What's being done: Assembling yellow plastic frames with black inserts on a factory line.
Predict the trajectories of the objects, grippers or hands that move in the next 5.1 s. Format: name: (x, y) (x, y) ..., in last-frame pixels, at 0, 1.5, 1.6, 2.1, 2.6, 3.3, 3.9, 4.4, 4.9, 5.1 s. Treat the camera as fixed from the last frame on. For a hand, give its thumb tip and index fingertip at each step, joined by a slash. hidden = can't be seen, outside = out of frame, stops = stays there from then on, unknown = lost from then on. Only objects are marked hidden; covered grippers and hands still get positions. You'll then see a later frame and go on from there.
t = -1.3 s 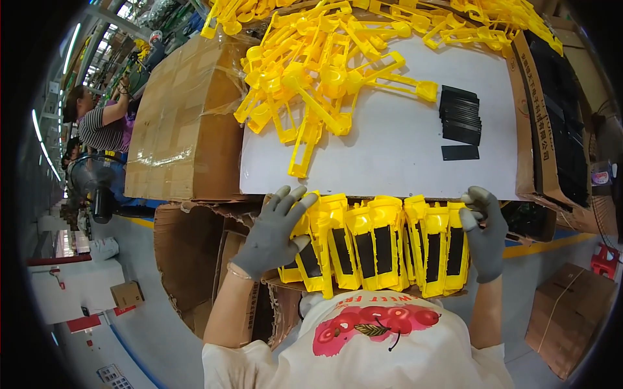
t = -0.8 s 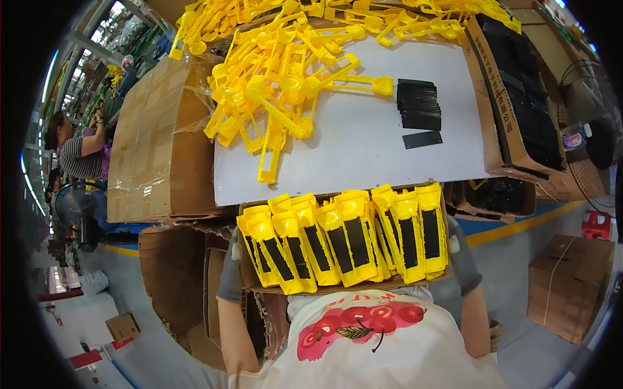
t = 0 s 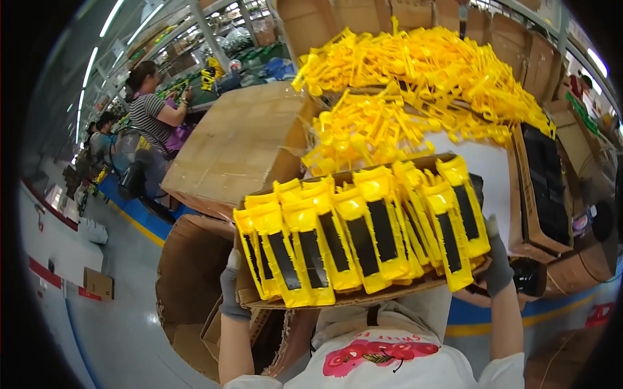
cardboard tray full of assembled yellow frames: (360, 233) (222, 155) (220, 150) (197, 128) stops
shallow cardboard tray: hidden hidden hidden (259, 306) (259, 306) (256, 313) (223, 271) (372, 276) (378, 272) (378, 272)
left hand: (236, 253)/(250, 235) (187, 211)/(186, 212) (192, 193)/(195, 191) (250, 283)/(235, 283) (231, 315)/(210, 306) (224, 348)/(221, 350) (166, 324)/(166, 323) (289, 247)/(278, 248) (369, 121)/(359, 105) (391, 127)/(384, 111)
right hand: (489, 217)/(467, 211) (295, 218)/(293, 200) (299, 207)/(297, 190) (267, 178)/(264, 164) (259, 175)/(257, 161) (269, 191)/(265, 172) (368, 210)/(367, 180) (456, 280)/(468, 259) (468, 208)/(472, 194) (461, 208)/(462, 198)

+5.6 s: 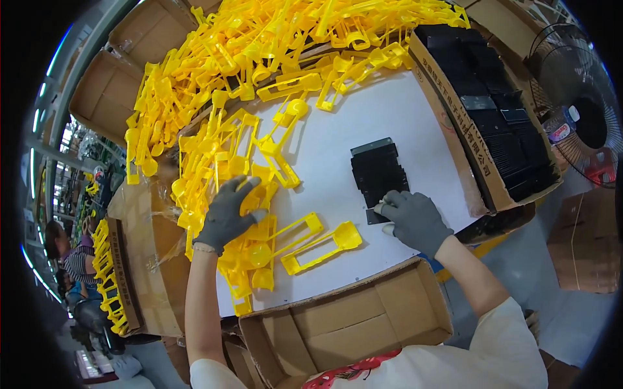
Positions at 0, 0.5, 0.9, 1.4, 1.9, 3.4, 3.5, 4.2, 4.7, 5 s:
yellow plastic frame: (290, 236) (290, 236) (291, 233) (313, 281) (354, 308) (415, 307) stops
black rectangular insert: (380, 215) (378, 220) (387, 222) (381, 290) (365, 305) (419, 304) stops
yellow plastic frame: (321, 249) (321, 249) (321, 249) (321, 249) (321, 249) (358, 243) (357, 245) (351, 306) (370, 314) (374, 316)
black rectangular insert: hidden hidden hidden hidden hidden (384, 202) (384, 201) (407, 291) (384, 308) (383, 312)
left hand: (262, 212)/(257, 180) (274, 230)/(288, 211) (259, 256)/(269, 244) (284, 293)/(288, 277) (335, 319)/(341, 304) (341, 239)/(364, 221) (340, 239)/(362, 223) (327, 309)/(330, 302) (351, 318)/(358, 307) (355, 320)/(363, 307)
right hand: (387, 227)/(382, 211) (385, 223)/(381, 208) (385, 223)/(389, 212) (395, 280)/(391, 277) (379, 303)/(385, 293) (402, 205)/(398, 191) (396, 201)/(392, 186) (418, 289)/(415, 276) (394, 301)/(398, 291) (391, 306)/(398, 295)

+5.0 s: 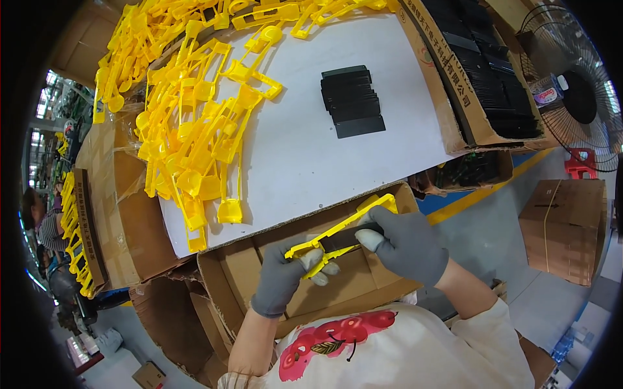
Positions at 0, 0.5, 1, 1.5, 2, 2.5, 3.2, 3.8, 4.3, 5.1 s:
yellow plastic frame: (339, 233) (335, 249) (341, 265) (346, 254) stops
black rectangular insert: (350, 237) (345, 249) (345, 263) (359, 250) stops
yellow plastic frame: hidden hidden (234, 122) (234, 115) (226, 125) (301, 211) (326, 237) (316, 276) (318, 261) (321, 255)
black rectangular insert: hidden hidden hidden (358, 126) (367, 134) (315, 227) (334, 242) (323, 277) (321, 266) (327, 263)
yellow plastic frame: (253, 80) (253, 80) (253, 80) (253, 80) (253, 80) (253, 80) (253, 80) (253, 80) (253, 80) (251, 130)
black rectangular insert: hidden hidden hidden hidden hidden hidden hidden hidden (352, 118) (376, 138)
left hand: (318, 253)/(327, 239) (318, 261)/(322, 247) (323, 252)/(322, 248) (242, 131)/(237, 123) (218, 101)/(210, 76) (276, 234)/(278, 213) (310, 253)/(312, 236) (302, 281)/(303, 271) (309, 253)/(285, 247) (248, 93)/(231, 77)
right hand: (359, 236)/(367, 225) (365, 246)/(383, 196) (383, 256)/(388, 236) (374, 135)/(374, 120) (376, 145)/(384, 135) (341, 223)/(345, 212) (349, 240)/(364, 212) (340, 273)/(351, 265) (360, 126)/(357, 113) (368, 137)/(374, 129)

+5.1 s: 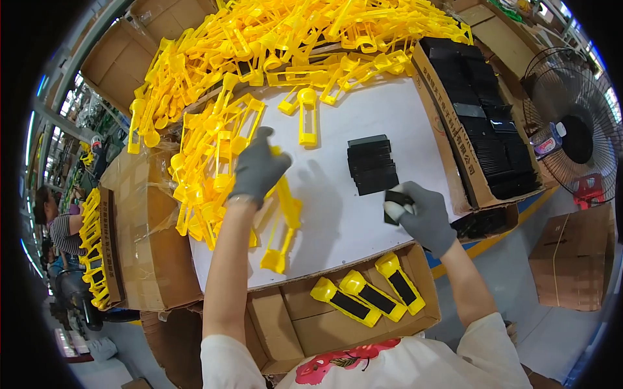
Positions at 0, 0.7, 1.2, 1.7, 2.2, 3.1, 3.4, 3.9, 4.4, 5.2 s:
yellow plastic frame: (285, 190) (338, 282) (342, 306) (345, 298) (349, 297) (342, 324) (327, 325) (338, 310) stops
black rectangular insert: (395, 206) (345, 285) (349, 311) (355, 302) (359, 300) (350, 325) (336, 326) (341, 312) (342, 321) (342, 321)
yellow plastic frame: (280, 236) (280, 236) (280, 236) (280, 236) (280, 236) (280, 236) (280, 236) (280, 236) (295, 241) (346, 295)
black rectangular insert: hidden hidden hidden hidden hidden hidden hidden (378, 188) (394, 202) (352, 290)
left hand: (285, 156)/(268, 137) (317, 291)/(321, 277) (328, 314)/(332, 302) (332, 309)/(336, 295) (330, 311)/(336, 294) (326, 330)/(329, 320) (309, 333)/(313, 323) (316, 301)/(297, 298) (278, 257)/(269, 246) (330, 301)/(331, 287)
right hand: (389, 205)/(394, 198) (358, 276)/(358, 266) (363, 297)/(379, 255) (366, 291)/(384, 276) (376, 290)/(388, 279) (360, 321)/(366, 311) (346, 322)/(355, 308) (390, 187)/(393, 173) (400, 208)/(406, 206) (358, 290)/(373, 274)

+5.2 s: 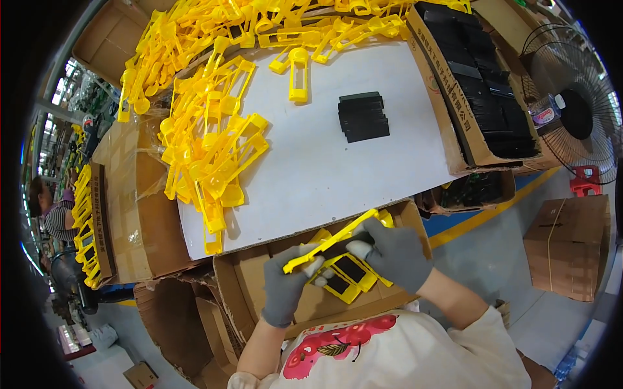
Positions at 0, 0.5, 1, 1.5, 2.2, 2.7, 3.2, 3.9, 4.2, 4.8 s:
yellow plastic frame: (389, 233) (389, 233) (389, 233) (389, 233) (387, 232) (393, 250) (395, 244) stops
yellow plastic frame: (331, 244) (314, 286) (286, 266) (309, 282) (281, 298) (317, 274) stops
black rectangular insert: (341, 247) (320, 286) (291, 262) (314, 280) (287, 298) (320, 277) stops
yellow plastic frame: hidden hidden hidden hidden hidden hidden (275, 177) (270, 213) (267, 211) (325, 248)
black rectangular insert: hidden hidden hidden hidden hidden hidden (364, 139) (373, 147) (372, 177) (338, 250)
small bunch of yellow plastic frames: (226, 170) (226, 170) (226, 170) (226, 170) (226, 170) (226, 170) (246, 178) (237, 197) (245, 197) (245, 197)
left hand: (318, 261)/(319, 246) (298, 294)/(298, 283) (267, 275)/(269, 267) (291, 292)/(292, 283) (266, 296)/(263, 291) (287, 233)/(271, 227) (282, 186)/(280, 145) (239, 212)/(230, 198) (239, 235)/(229, 229) (303, 266)/(308, 249)
right hand: (348, 249)/(363, 232) (337, 279)/(343, 268) (319, 281)/(317, 242) (336, 279)/(335, 268) (373, 254)/(383, 239) (394, 237)/(401, 229) (379, 142)/(378, 128) (388, 156)/(392, 142) (391, 187)/(390, 183) (358, 244)/(358, 242)

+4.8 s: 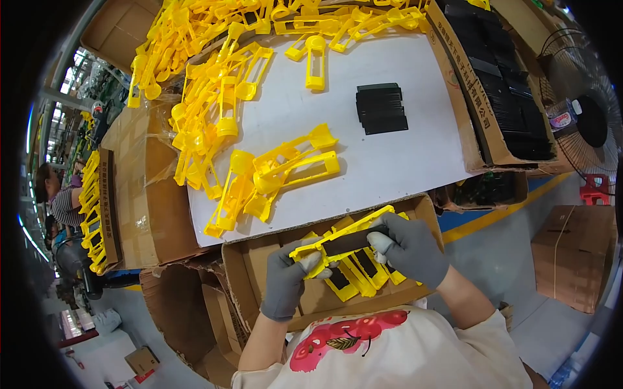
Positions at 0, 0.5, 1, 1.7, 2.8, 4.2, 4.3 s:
yellow plastic frame: (341, 238) (344, 243) (326, 284) (304, 272) stops
black rectangular insert: (352, 241) (353, 245) (333, 286) (306, 273) stops
yellow plastic frame: (297, 149) (297, 149) (297, 149) (297, 149) (336, 234) (277, 285) (266, 284)
black rectangular insert: hidden hidden hidden (377, 133) (352, 232) (283, 284) (273, 284)
left hand: (316, 256)/(321, 239) (321, 260)/(322, 247) (306, 292)/(307, 282) (290, 228)/(268, 232) (305, 238)/(311, 228) (272, 289)/(274, 281) (256, 289)/(258, 280)
right hand: (373, 236)/(372, 234) (367, 237)/(392, 201) (343, 282)/(350, 272) (379, 135)/(381, 124) (366, 231)/(362, 221) (351, 281)/(352, 257) (353, 271)/(355, 247)

